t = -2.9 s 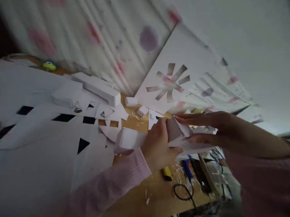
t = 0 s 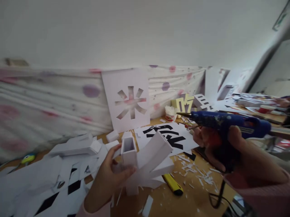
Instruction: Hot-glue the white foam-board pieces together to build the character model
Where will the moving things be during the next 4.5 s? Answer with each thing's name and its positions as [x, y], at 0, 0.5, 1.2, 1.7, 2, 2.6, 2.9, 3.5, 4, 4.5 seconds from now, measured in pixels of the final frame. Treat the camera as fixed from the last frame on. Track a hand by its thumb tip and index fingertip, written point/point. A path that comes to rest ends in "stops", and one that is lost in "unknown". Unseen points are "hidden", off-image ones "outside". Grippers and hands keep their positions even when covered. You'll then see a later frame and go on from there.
blue hot glue gun: [227, 128] [145, 120] [136, 122] [136, 122] [138, 121] [143, 121] [144, 121] [147, 120] stops
left hand: [133, 166]/[122, 146] [134, 164]/[126, 152] [137, 172]/[128, 152] stops
right hand: [222, 126]/[206, 135] [129, 127]/[146, 135] [122, 132]/[140, 138] [124, 133]/[143, 135] [125, 132]/[145, 135] [130, 132]/[148, 133] [131, 132]/[151, 133] [133, 131]/[155, 133] [134, 132]/[155, 136] [135, 133]/[157, 137]

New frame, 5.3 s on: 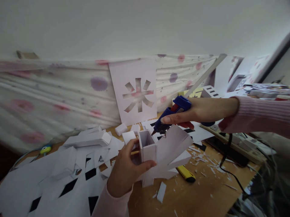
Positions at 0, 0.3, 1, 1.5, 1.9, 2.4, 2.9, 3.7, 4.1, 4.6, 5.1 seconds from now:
blue hot glue gun: [174, 110] [177, 111] [180, 113] [183, 114] [182, 113] [180, 114] [170, 117] [170, 117] [176, 115] [182, 115] [185, 116]
right hand: [160, 125]/[177, 129] [162, 126]/[187, 127] [165, 129]/[190, 132] [168, 134]/[192, 134] [168, 132]/[192, 134] [166, 134]/[185, 135] [154, 137]/[171, 138] [154, 138]/[174, 137] [160, 134]/[175, 134] [167, 132]/[182, 134] [170, 134]/[195, 135]

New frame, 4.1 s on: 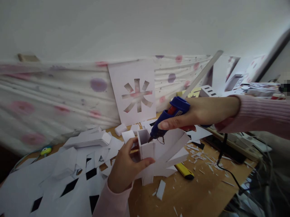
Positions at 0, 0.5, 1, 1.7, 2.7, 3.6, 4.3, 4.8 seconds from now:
blue hot glue gun: [172, 113] [178, 113] [180, 114] [170, 100] [151, 109] [153, 109] [154, 111] [156, 114]
right hand: [156, 131]/[172, 132] [163, 129]/[178, 131] [166, 131]/[190, 132] [153, 108]/[171, 118] [138, 121]/[151, 125] [138, 123]/[156, 127] [136, 129]/[157, 131] [139, 130]/[159, 133]

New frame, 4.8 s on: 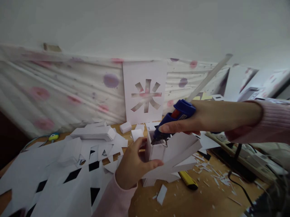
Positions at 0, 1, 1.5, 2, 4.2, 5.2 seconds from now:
white foam-board character model: [168, 159] [159, 165] [167, 158] [160, 159] [168, 161] [170, 164]
blue hot glue gun: [177, 117] [182, 139] [241, 103] [219, 135] hidden [215, 155]
left hand: [163, 162]/[153, 142] [163, 163]/[153, 144] [163, 159]/[151, 141] [162, 159]/[152, 142] [166, 168]/[150, 148] [133, 171]/[114, 155]
right hand: [158, 131]/[175, 137] [164, 159]/[169, 162] [224, 95]/[221, 116] [200, 152]/[204, 158] [207, 178]/[212, 137] [188, 158]/[188, 136]

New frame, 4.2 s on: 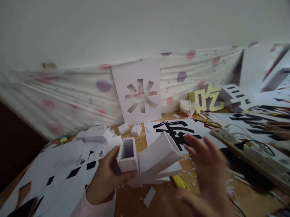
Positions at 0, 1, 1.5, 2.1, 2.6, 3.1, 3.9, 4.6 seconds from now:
small white foam-board cap piece: hidden [101, 168] [101, 166] [113, 139] [126, 144] stops
left hand: [138, 171]/[129, 150] [107, 172]/[99, 156] [106, 175]/[106, 153] [107, 158]/[112, 131] [126, 160]/[125, 136] [130, 166]/[126, 138] [131, 139]/[134, 131] [131, 140]/[125, 124]
right hand: [170, 184]/[191, 138] [161, 161]/[170, 137] [162, 157]/[170, 136] [162, 161]/[170, 137] [163, 161]/[170, 137] [164, 164]/[171, 136] [162, 160]/[169, 136] [162, 159]/[168, 135]

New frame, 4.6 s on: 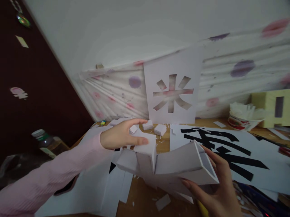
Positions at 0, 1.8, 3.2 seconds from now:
white foam-board character model: [161, 169] [160, 165] [171, 149]
small white foam-board cap piece: [146, 143] [169, 129] [185, 134]
left hand: [150, 140]/[148, 122] [185, 147]/[175, 140] [197, 142]/[184, 137]
right hand: [184, 173]/[199, 147] [181, 143]/[169, 136] [196, 147]/[180, 126]

